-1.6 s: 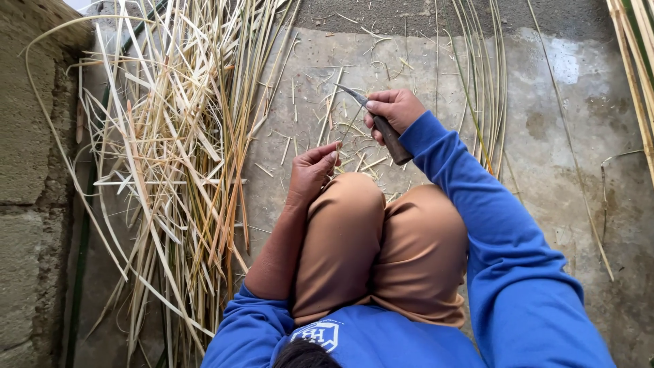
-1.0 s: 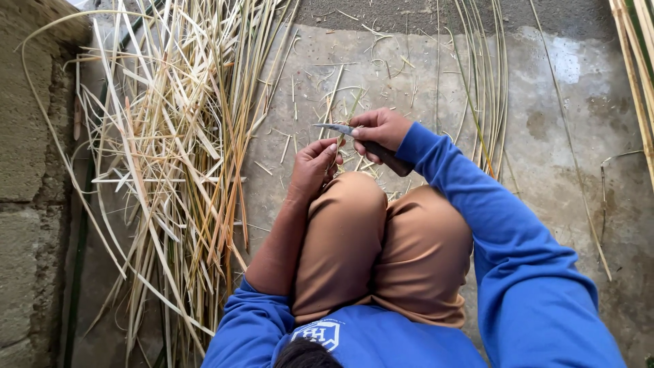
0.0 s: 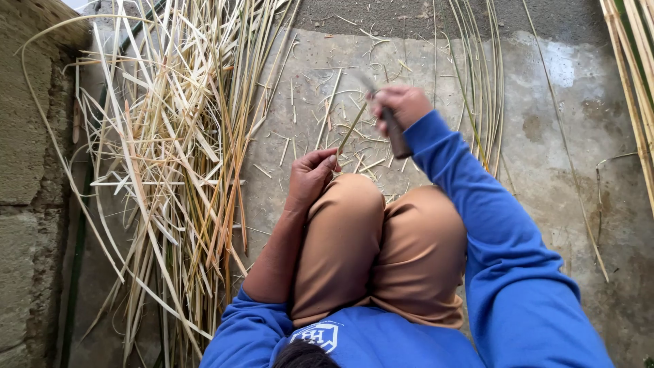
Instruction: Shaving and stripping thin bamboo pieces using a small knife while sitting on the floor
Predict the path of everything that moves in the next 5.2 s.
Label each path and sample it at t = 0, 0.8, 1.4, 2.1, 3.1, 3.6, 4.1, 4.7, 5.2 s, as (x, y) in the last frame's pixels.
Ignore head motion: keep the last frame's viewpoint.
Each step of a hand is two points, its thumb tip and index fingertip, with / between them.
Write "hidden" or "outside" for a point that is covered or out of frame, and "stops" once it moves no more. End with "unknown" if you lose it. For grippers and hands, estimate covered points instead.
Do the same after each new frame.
small knife with dark wooden handle: (385, 114) (385, 165) (401, 111) (378, 126) (383, 138) (426, 115) (376, 142) (379, 147) (401, 122)
thin green bamboo strip: (338, 152) (332, 145) (329, 126) (346, 130) (348, 139) (321, 166) (341, 141) (341, 153) (349, 138)
left hand: (332, 157)/(335, 150) (336, 113)/(344, 103) (338, 59)/(351, 56) (355, 116)/(354, 111) (353, 131)/(350, 130) (326, 151)/(329, 145) (341, 133)/(343, 128) (348, 145)/(350, 142) (344, 140)/(346, 136)
right hand: (379, 97)/(377, 97) (370, 158)/(369, 165) (394, 93)/(391, 102) (369, 110)/(358, 97) (369, 128)/(357, 116) (425, 91)/(420, 80) (364, 132)/(345, 107) (367, 140)/(346, 109) (392, 107)/(382, 84)

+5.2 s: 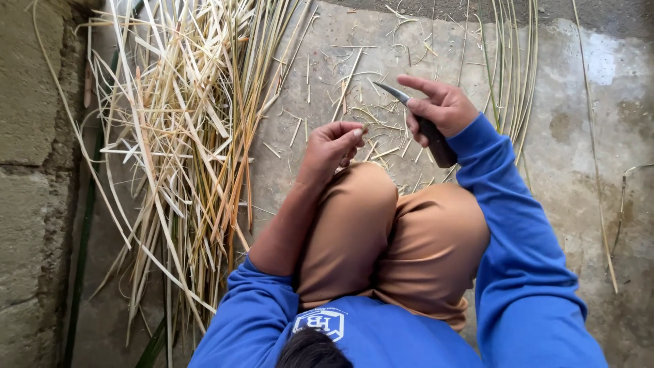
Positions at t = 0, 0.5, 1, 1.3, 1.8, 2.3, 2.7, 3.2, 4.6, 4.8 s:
small knife with dark wooden handle: (420, 119) (391, 140) (418, 112) (398, 140) (415, 111) (406, 122) (397, 134) (395, 141) (399, 143) (434, 136)
thin green bamboo strip: (363, 133) (358, 127) (361, 129) (360, 125) (357, 125) (361, 130) (364, 118) (363, 119) (359, 127) (330, 124)
left hand: (357, 134)/(360, 131) (356, 122)/(359, 121) (359, 130)/(360, 128) (359, 122)/(360, 120) (356, 130)/(357, 126) (358, 131)/(357, 124) (363, 122)/(364, 120) (362, 119)/(363, 122) (362, 128)/(356, 125) (337, 122)/(331, 118)
right hand: (412, 103)/(402, 77) (379, 126)/(363, 108) (406, 94)/(399, 79) (385, 120)/(372, 101) (406, 91)/(398, 74) (395, 103)/(387, 88) (386, 116)/(374, 101) (379, 122)/(367, 104) (385, 127)/(374, 111) (419, 122)/(411, 101)

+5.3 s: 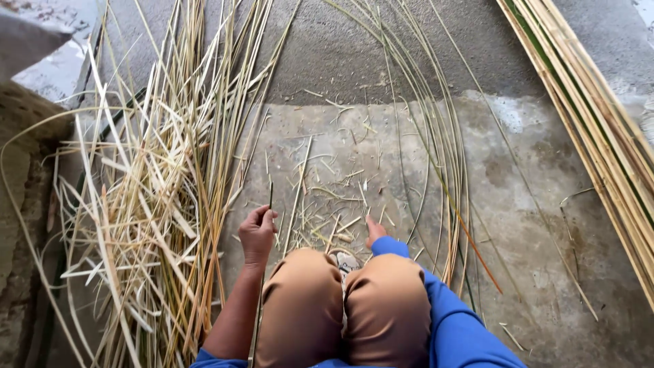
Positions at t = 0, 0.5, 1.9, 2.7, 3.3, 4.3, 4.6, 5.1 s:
small knife with dark wooden handle: (372, 230) (376, 247) hidden (371, 236) (327, 181) (325, 190) (328, 194) (332, 199)
thin green bamboo strip: (268, 220) (297, 219) (293, 213) (297, 193) (305, 180) (308, 193) (303, 185) (305, 191)
left hand: (271, 212)/(271, 208) (304, 190)/(307, 186) (298, 176)/(305, 169) (300, 180)/(299, 179) (307, 180)/(305, 179) (315, 191)/(315, 189) (306, 188)/(307, 186) (308, 192)/(309, 190)
right hand: (366, 235)/(366, 215) (312, 180)/(308, 177) (318, 175)/(319, 165) (364, 245)/(374, 233) (323, 181)/(325, 179) (325, 194)/(328, 193) (326, 198)/(332, 196) (331, 204)/(335, 202)

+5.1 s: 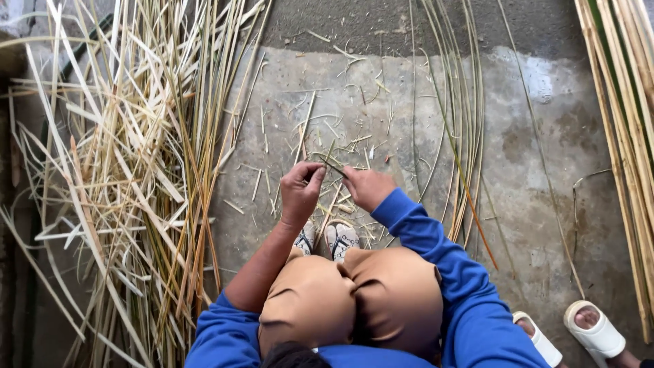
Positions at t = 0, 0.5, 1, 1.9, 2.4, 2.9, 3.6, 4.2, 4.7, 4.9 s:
small knife with dark wooden handle: (347, 177) (348, 179) (354, 191) (364, 212) stops
thin green bamboo strip: (320, 169) (319, 179) (299, 158) (315, 195) (308, 186) (305, 170) (303, 163) (318, 156) (313, 152) (307, 153)
left hand: (323, 170)/(324, 168) (327, 176)/(328, 175) (307, 156)/(308, 150) (322, 155)/(329, 147) (316, 147)/(321, 138) (318, 144)/(316, 142) (300, 99)/(304, 134) (296, 105)/(305, 127) (291, 109)/(298, 127) (288, 110)/(294, 128)
right hand: (346, 182)/(350, 179) (341, 184)/(346, 182) (374, 208)/(378, 196) (332, 139)/(336, 131) (333, 140)/(339, 135) (324, 143)/(330, 137) (316, 126)/(322, 121) (325, 107)/(328, 104) (316, 122)/(321, 114) (320, 125)/(325, 116)

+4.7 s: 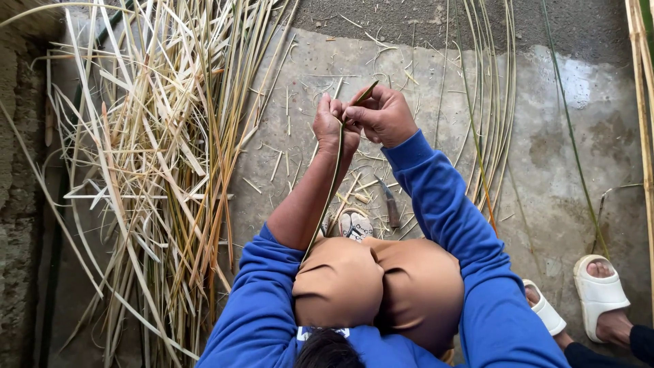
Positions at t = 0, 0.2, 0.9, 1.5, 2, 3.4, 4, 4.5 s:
thin green bamboo strip: (341, 141) (335, 142) (351, 139) (347, 135) (352, 132) (347, 131) (352, 122) (347, 131)
left hand: (323, 95)/(328, 114) (319, 97)/(324, 116) (333, 86)/(340, 111) (322, 85)/(330, 105) (349, 80)/(355, 103) (324, 74)/(336, 92) (348, 77)/(355, 95) (333, 76)/(342, 93)
right hand: (349, 111)/(355, 103) (353, 114)/(359, 106) (351, 113)/(357, 105) (353, 129)/(358, 118) (358, 116)/(364, 106) (352, 132)/(356, 121) (356, 107)/(364, 95) (345, 127)/(356, 113)

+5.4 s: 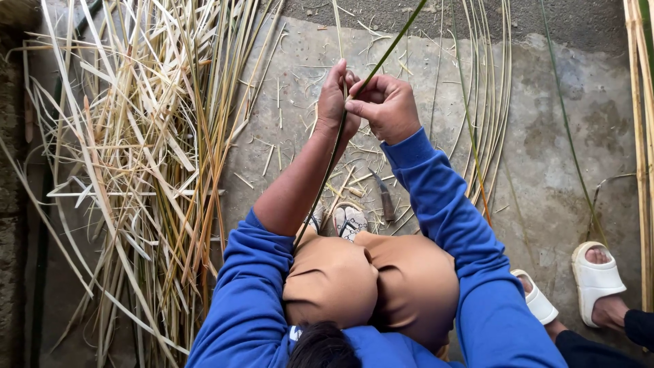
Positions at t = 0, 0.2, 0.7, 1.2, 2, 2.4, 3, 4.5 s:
thin green bamboo strip: (344, 114) (342, 116) (338, 118) (334, 123) (341, 115) (334, 127) (344, 113) (333, 121)
left hand: (339, 63)/(345, 78) (331, 63)/(338, 79) (329, 62)/(341, 82) (314, 68)/(326, 88) (330, 69)/(336, 90) (312, 67)/(323, 86) (335, 71)/(342, 83) (313, 73)/(324, 87)
right hand: (351, 108)/(356, 94) (347, 117)/(350, 105) (345, 119)/(348, 106) (339, 122)/(342, 106) (345, 108)/(348, 94) (339, 127)/(339, 115) (350, 104)/(353, 93) (336, 122)/(341, 108)

